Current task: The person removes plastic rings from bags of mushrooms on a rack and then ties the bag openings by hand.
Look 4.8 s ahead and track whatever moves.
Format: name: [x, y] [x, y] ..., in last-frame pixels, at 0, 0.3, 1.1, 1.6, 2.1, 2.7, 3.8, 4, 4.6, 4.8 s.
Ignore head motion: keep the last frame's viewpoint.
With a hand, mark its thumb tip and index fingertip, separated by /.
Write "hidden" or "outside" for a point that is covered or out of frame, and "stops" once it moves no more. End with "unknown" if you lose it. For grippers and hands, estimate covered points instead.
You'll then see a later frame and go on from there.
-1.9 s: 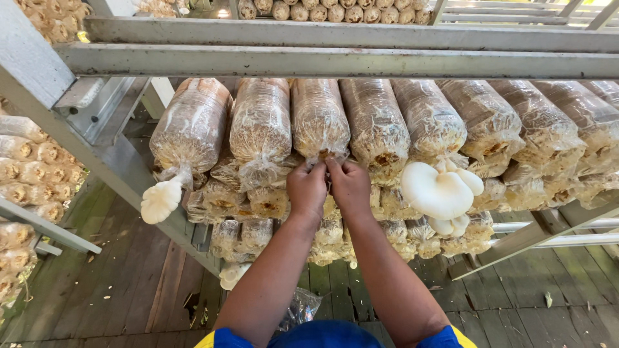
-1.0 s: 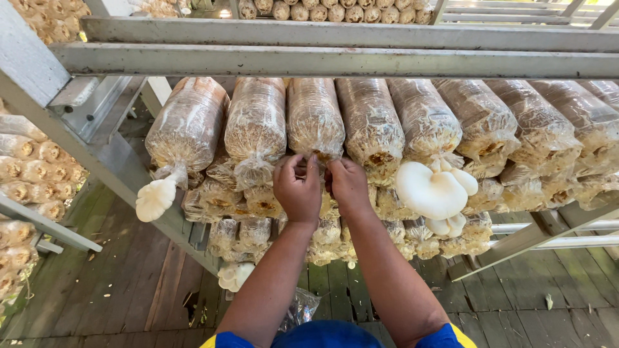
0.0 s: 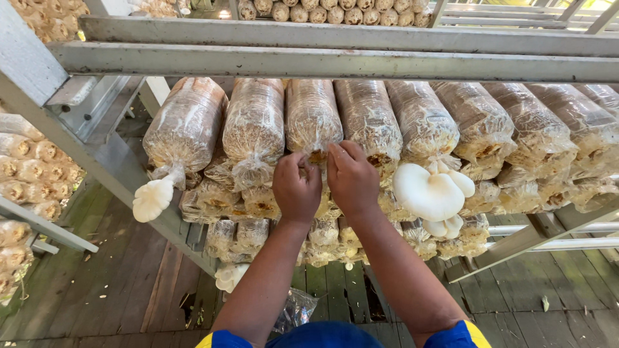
left hand: [307, 164]/[307, 155] [310, 153]/[311, 144] [304, 142]/[308, 148] [317, 141]/[313, 150] [314, 145]/[314, 148] [310, 142]/[311, 149] [309, 136]/[308, 143] [310, 138]/[303, 138] [310, 153]/[303, 152] [300, 152]/[308, 156]

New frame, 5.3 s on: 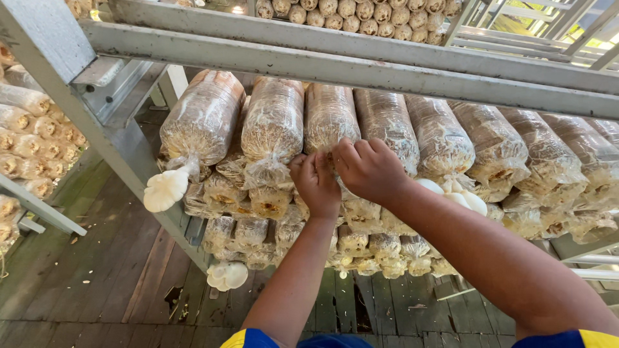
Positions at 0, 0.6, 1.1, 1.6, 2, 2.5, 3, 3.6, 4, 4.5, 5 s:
left hand: [317, 153]/[329, 158] [317, 152]/[327, 152] [322, 161]/[321, 158] [313, 163]/[330, 168] [312, 160]/[323, 156] [321, 168]/[321, 166] [314, 166]/[318, 161] [315, 163]/[319, 166] [313, 163]/[315, 162] [311, 166]/[314, 161] [320, 162]/[318, 169]
right hand: [342, 155]/[342, 151] [336, 151]/[339, 154] [333, 154]/[343, 156] [339, 150]/[348, 153] [330, 150]/[340, 155] [342, 135]/[343, 126] [328, 168]/[328, 162] [326, 171]/[325, 163] [320, 173]/[318, 170] [319, 173]/[315, 166] [324, 183]/[322, 173]

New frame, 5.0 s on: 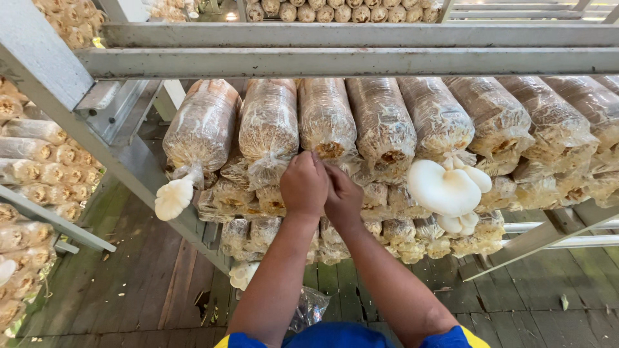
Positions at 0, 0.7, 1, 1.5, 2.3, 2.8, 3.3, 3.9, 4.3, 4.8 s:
left hand: [316, 156]/[316, 163] [325, 166]/[324, 158] [327, 166]/[323, 159] [330, 166]/[323, 164] [335, 167]/[332, 161] [338, 171]/[339, 169] [346, 168]/[345, 162] [352, 167]/[351, 163] [350, 168]/[351, 164] [346, 149]/[348, 141]
right hand: [323, 175]/[320, 166] [331, 165]/[327, 164] [332, 165]/[328, 165] [340, 160]/[337, 169] [340, 164]/[337, 166] [344, 163]/[343, 159] [347, 163]/[348, 169] [347, 162]/[347, 169] [352, 158]/[350, 156] [349, 159]/[351, 157]

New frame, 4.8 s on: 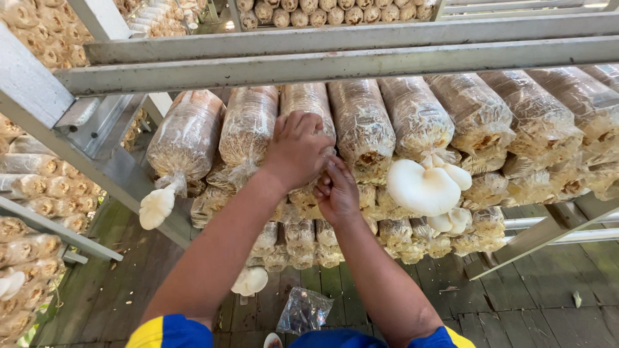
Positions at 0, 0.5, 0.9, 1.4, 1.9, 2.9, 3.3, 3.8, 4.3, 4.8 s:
left hand: [325, 153]/[327, 145] [330, 156]/[326, 151] [332, 152]/[325, 148] [325, 146]/[316, 151] [328, 151]/[318, 149] [316, 144]/[314, 149] [299, 143]/[298, 147] [289, 150]/[287, 159] [289, 152]/[287, 163] [290, 150]/[283, 160]
right hand: [330, 163]/[333, 160] [331, 164]/[332, 160] [333, 164]/[335, 166] [331, 161]/[337, 172] [323, 159]/[324, 158] [326, 152]/[326, 146] [323, 160]/[325, 154] [316, 172]/[320, 166] [315, 172]/[317, 168] [313, 171]/[315, 169]

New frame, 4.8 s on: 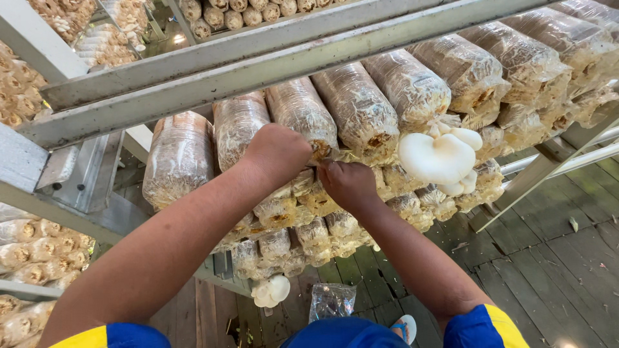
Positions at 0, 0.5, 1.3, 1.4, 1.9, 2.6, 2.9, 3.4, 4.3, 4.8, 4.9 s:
plastic-wrapped mushroom grow bag: [303, 118] [303, 117] [302, 117] [304, 118] [302, 120] [299, 122] [298, 119] [295, 113] stops
left hand: [295, 152]/[290, 164] [298, 161]/[294, 169] [300, 159]/[296, 170] [302, 164]/[297, 175] [302, 167]/[305, 179] [307, 179]/[307, 184] [323, 158]/[316, 163] [325, 136]/[322, 137] [318, 136]/[316, 137] [301, 139]/[304, 143] [301, 142]/[302, 145]
right hand: [323, 168]/[325, 166] [313, 170]/[317, 166] [312, 173]/[316, 175] [311, 174]/[319, 176] [321, 178]/[326, 178] [340, 168]/[337, 164] [331, 163]/[339, 157] [334, 157]/[335, 163] [337, 146]/[336, 147] [338, 139]/[337, 135] [324, 138]/[328, 129]

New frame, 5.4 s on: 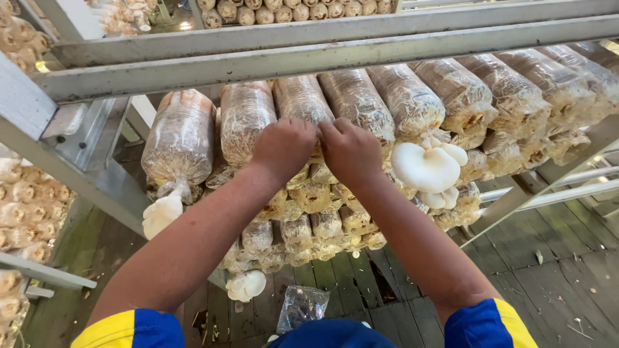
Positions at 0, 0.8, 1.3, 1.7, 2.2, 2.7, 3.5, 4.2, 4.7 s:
left hand: [303, 140]/[305, 141] [291, 148]/[286, 155] [291, 148]/[284, 157] [286, 149]/[283, 157] [298, 159]/[295, 162] [303, 172]/[302, 174] [338, 164]/[334, 165] [365, 138]/[364, 143] [368, 137]/[372, 135]
right hand: [322, 132]/[320, 127] [297, 155]/[300, 148] [296, 160]/[300, 165] [299, 165]/[301, 164] [313, 171]/[316, 169] [327, 168]/[327, 165] [378, 155]/[384, 154] [389, 131]/[398, 134] [391, 134]/[395, 130]

